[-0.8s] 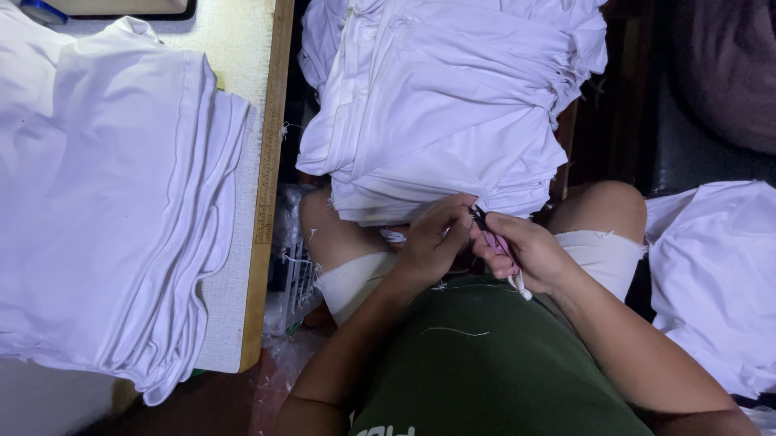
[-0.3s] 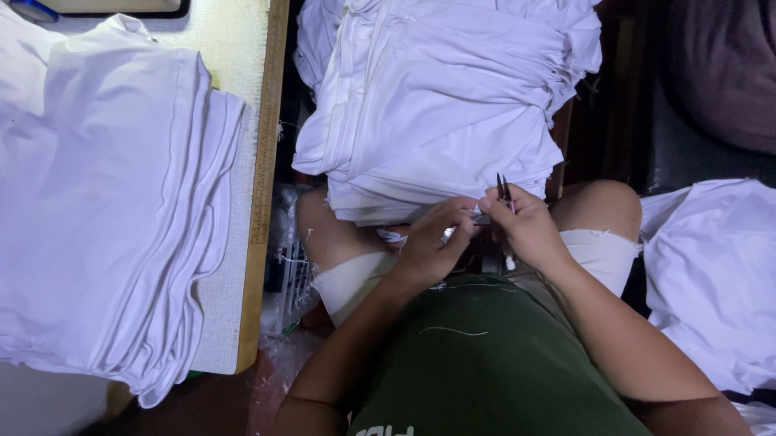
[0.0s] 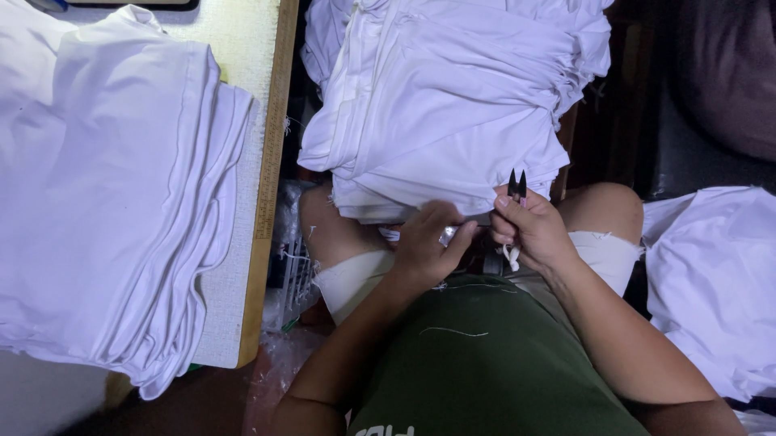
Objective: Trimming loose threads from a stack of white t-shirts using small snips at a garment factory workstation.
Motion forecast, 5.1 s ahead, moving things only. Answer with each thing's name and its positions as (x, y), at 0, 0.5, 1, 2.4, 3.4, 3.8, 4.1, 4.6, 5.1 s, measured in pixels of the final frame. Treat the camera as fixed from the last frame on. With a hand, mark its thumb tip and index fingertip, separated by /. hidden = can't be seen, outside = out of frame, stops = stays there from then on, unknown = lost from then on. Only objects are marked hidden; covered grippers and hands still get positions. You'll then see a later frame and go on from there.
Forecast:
pink thread snips with black blades: (517, 203) (507, 204) (508, 203) (516, 199) (500, 223) (494, 220) (507, 205) (516, 198) (489, 215)
left hand: (474, 227)/(461, 225) (479, 207)/(478, 212) (489, 222)/(468, 204) (453, 203)/(455, 247) (465, 213)/(463, 221) (465, 212)/(460, 221) (466, 212)/(467, 219) (451, 225)/(440, 238) (465, 252)/(456, 225)
right hand: (498, 196)/(492, 197) (493, 194)/(487, 206) (496, 194)/(493, 207) (506, 190)/(500, 200) (487, 226)/(493, 204) (483, 222)/(486, 206) (489, 203)/(492, 196) (492, 198)/(495, 197) (475, 216)/(479, 219)

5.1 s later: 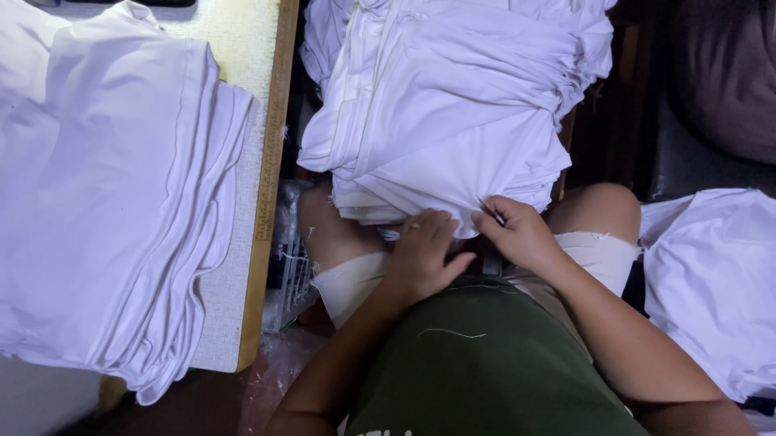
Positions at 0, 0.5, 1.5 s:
pink thread snips with black blades: (495, 214) (525, 173) (474, 133)
white t-shirt: (461, 162) (469, 52) (451, 44)
left hand: (470, 252)/(461, 224) (418, 26)/(410, 30) (427, 64)/(413, 31)
right hand: (480, 216)/(484, 219) (513, 176)/(512, 159) (430, 75)/outside

